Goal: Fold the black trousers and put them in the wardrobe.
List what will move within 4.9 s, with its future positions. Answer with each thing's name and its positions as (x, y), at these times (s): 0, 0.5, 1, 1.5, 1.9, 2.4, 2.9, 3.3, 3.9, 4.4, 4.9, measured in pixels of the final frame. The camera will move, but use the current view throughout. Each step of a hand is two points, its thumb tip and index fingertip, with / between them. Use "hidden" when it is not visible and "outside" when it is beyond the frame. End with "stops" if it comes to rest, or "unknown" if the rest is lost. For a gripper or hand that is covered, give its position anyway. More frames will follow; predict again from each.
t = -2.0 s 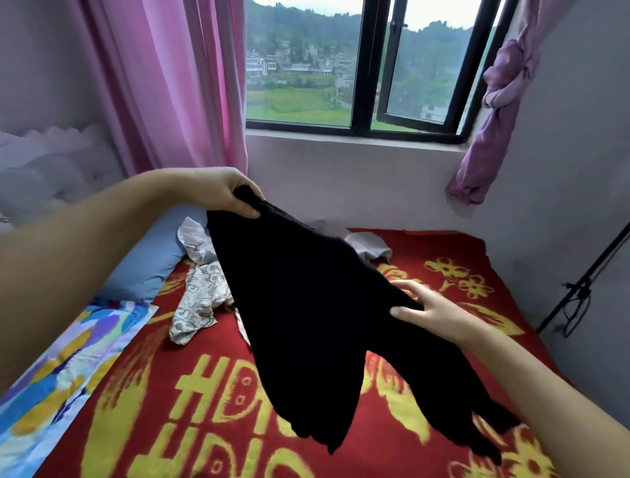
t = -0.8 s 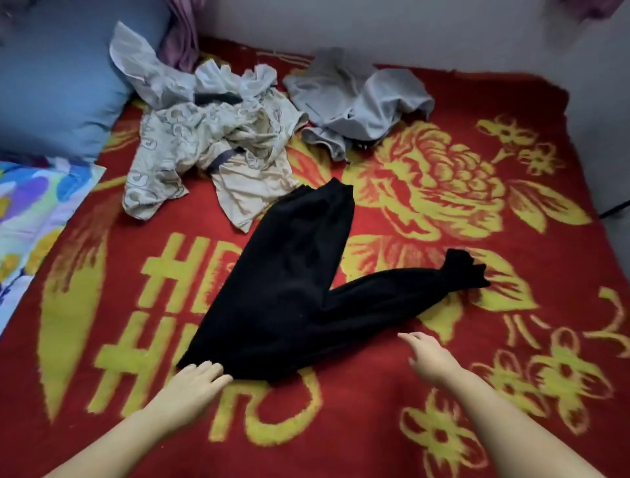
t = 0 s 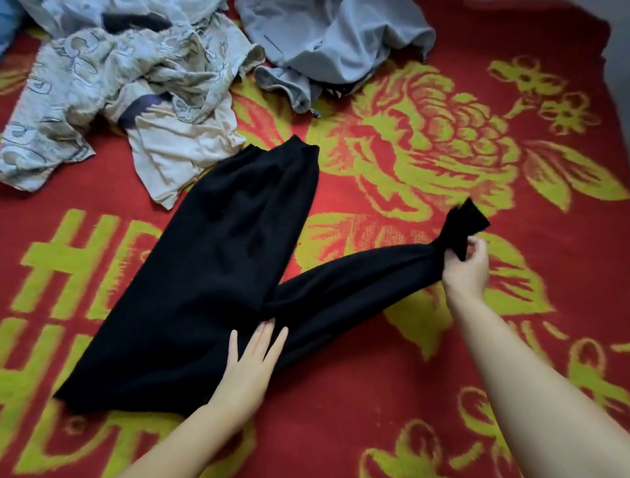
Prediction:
black garment: (222, 291) (209, 282) (220, 272) (212, 278) (215, 378) (209, 313) (228, 330) (229, 328) (236, 324) (236, 309) (128, 306)
left hand: (232, 396)/(273, 334) (234, 369)/(261, 329) (103, 380)/(155, 328) (109, 380)/(154, 358) (116, 467)/(160, 475) (233, 415)/(239, 348) (168, 428)/(221, 377) (167, 291)/(182, 284) (194, 321)/(193, 288) (181, 391)/(201, 323) (20, 408)/(75, 330)
right hand: (451, 251)/(458, 243) (342, 135)/(345, 137) (230, 452)/(208, 372) (238, 380)/(202, 356) outside (237, 354)/(248, 306) (270, 405)/(234, 362) (260, 284)/(258, 266) (258, 312)/(262, 280) (264, 366)/(236, 309) (200, 331)/(148, 288)

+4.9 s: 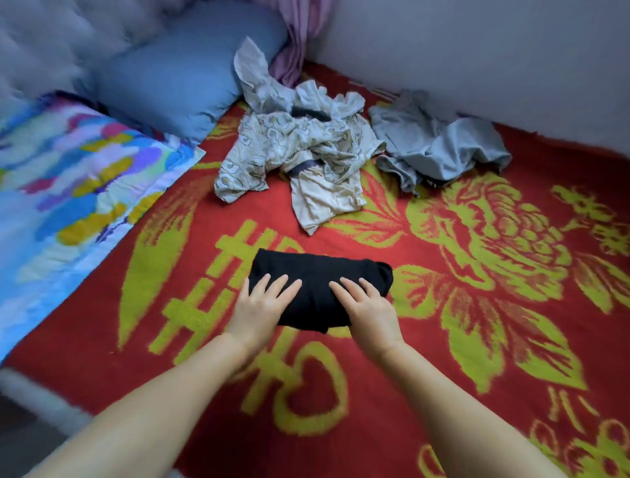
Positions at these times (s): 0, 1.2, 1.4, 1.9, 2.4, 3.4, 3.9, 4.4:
black garment: (317, 286) hidden hidden hidden outside outside outside outside

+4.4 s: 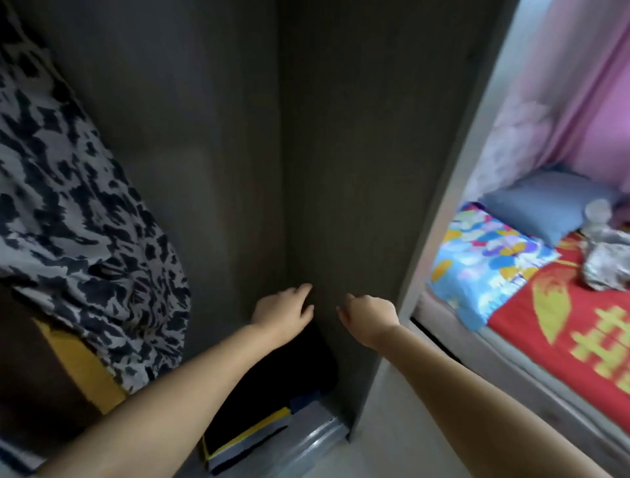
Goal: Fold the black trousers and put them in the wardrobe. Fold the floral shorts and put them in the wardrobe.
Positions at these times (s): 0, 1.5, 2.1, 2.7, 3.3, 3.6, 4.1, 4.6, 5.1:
beige letter-print garment: (608, 261) (608, 261) (608, 261) (608, 261) (623, 276) (613, 275) outside outside outside
left hand: (313, 300)/(311, 278) outside outside outside outside (616, 275)/(618, 276) outside outside outside
right hand: (337, 302)/(346, 301) outside outside outside outside outside outside outside outside

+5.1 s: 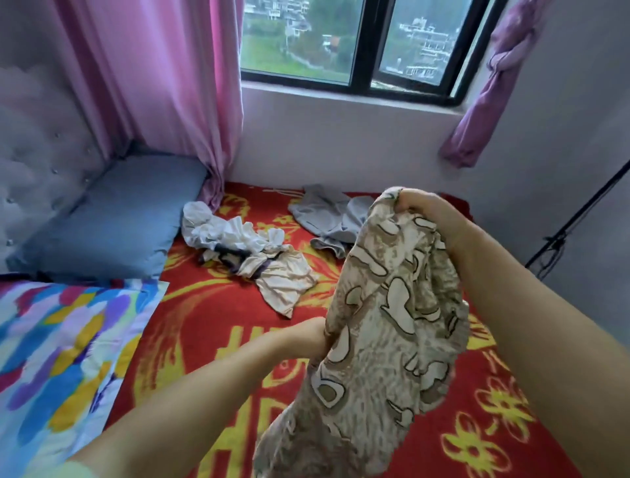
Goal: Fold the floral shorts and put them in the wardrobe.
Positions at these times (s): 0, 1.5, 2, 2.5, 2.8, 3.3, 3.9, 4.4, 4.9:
beige letter-print garment: (384, 335) (385, 322) (355, 305) (380, 283) (336, 324) (305, 304) (321, 256) (309, 244) (310, 266)
left hand: (332, 350)/(341, 344) (370, 249)/(368, 218) (332, 135)/(341, 136) (326, 278)/(334, 274) (324, 206)/(317, 218) (291, 213)/(285, 213) (290, 151)/(287, 145) (229, 44)/(236, 36) (268, 93)/(249, 120)

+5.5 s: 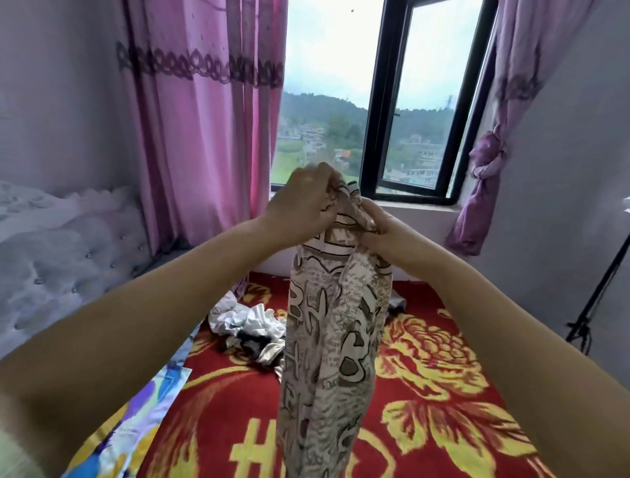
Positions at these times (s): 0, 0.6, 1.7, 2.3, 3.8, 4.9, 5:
beige letter-print garment: (333, 330) (309, 338) (366, 317) outside outside outside outside
left hand: (337, 211)/(337, 183) (310, 211)/(313, 203) (302, 320)/(294, 314) outside outside outside outside
right hand: (355, 240)/(343, 199) (355, 338)/(350, 336) (456, 306)/(445, 301) (412, 472)/(402, 450) outside outside outside

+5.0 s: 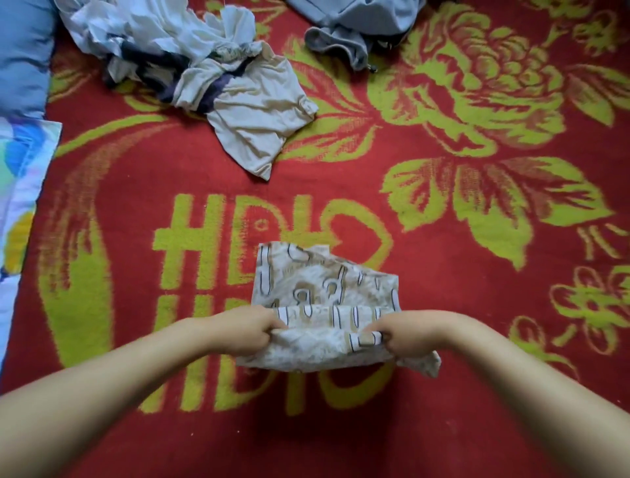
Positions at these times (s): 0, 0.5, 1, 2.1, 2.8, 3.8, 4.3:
beige letter-print garment: (327, 310) (324, 273) (325, 273) outside hidden outside outside
left hand: (258, 332)/(278, 345) (318, 249)/(315, 220) (307, 320)/(305, 271) outside unknown
right hand: (395, 340)/(363, 351) (322, 253)/(325, 224) (350, 313)/(346, 271) outside unknown

